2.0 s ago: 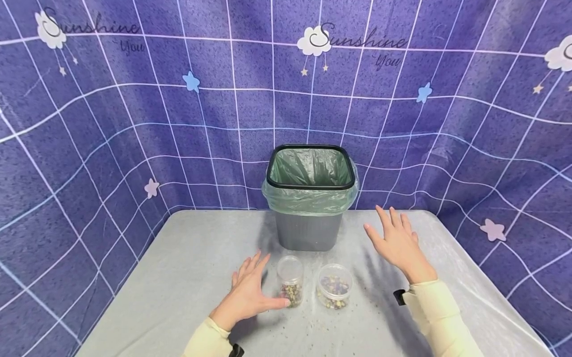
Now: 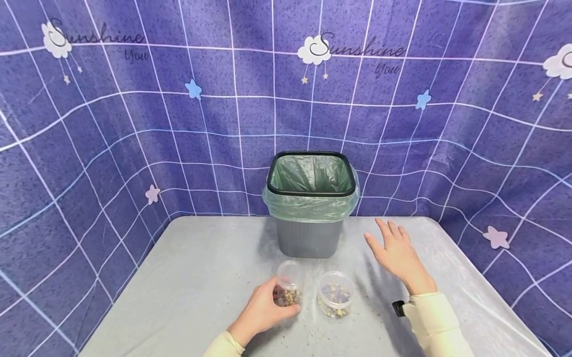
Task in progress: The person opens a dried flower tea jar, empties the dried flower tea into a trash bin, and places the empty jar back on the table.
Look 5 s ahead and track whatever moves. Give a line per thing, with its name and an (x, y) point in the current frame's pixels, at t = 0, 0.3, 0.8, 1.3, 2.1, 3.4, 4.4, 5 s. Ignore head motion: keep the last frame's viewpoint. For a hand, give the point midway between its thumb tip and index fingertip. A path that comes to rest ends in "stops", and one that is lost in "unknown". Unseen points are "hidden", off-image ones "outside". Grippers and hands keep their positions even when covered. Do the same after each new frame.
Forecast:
tall clear lidded jar of dried flower tea: (288, 286) (287, 275) (286, 252) (285, 235) (274, 222) (289, 224) (310, 243) (312, 245)
left hand: (289, 294) (287, 284) (286, 263) (285, 245) (277, 234) (281, 233) (295, 252) (296, 252)
right hand: (367, 226) (366, 223) (361, 215) (358, 208) (354, 205) (337, 213) (317, 230) (319, 229)

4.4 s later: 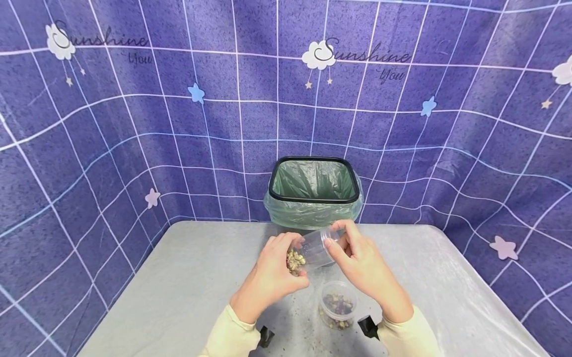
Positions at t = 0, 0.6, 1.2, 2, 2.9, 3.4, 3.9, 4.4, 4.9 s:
right hand: (321, 237) (322, 236) (314, 236) (308, 243) (309, 252) (309, 253) (310, 245) (312, 239) (313, 241)

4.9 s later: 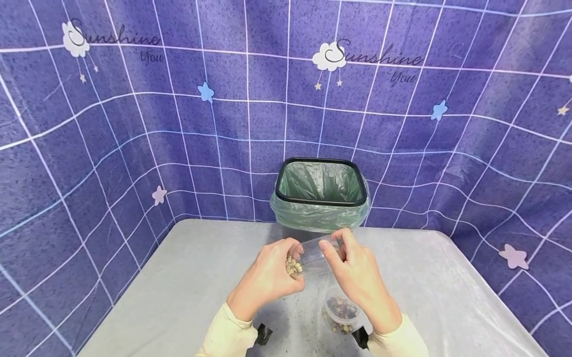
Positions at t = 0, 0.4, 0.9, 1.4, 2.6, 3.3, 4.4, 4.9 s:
right hand: (320, 243) (318, 243) (316, 243) (315, 244) (312, 247) (313, 249) (314, 256) (315, 256)

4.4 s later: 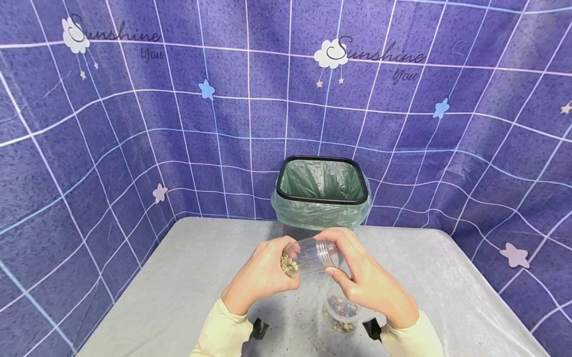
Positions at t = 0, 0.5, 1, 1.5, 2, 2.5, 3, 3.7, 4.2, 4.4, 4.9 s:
right hand: (315, 254) (316, 254) (316, 250) (317, 240) (322, 240) (323, 243) (321, 243) stops

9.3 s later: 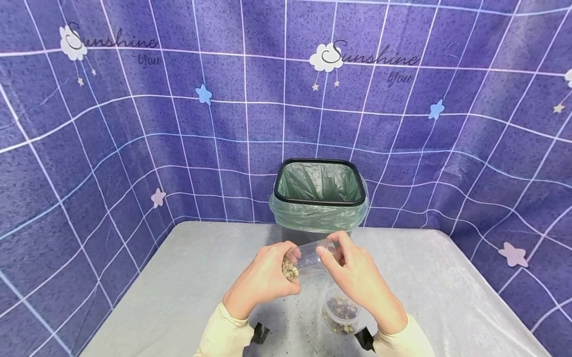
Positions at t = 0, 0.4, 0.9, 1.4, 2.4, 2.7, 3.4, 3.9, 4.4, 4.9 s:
right hand: (316, 246) (315, 248) (313, 248) (313, 249) (315, 254) (315, 254) (317, 259) (317, 260) (315, 256) (313, 249)

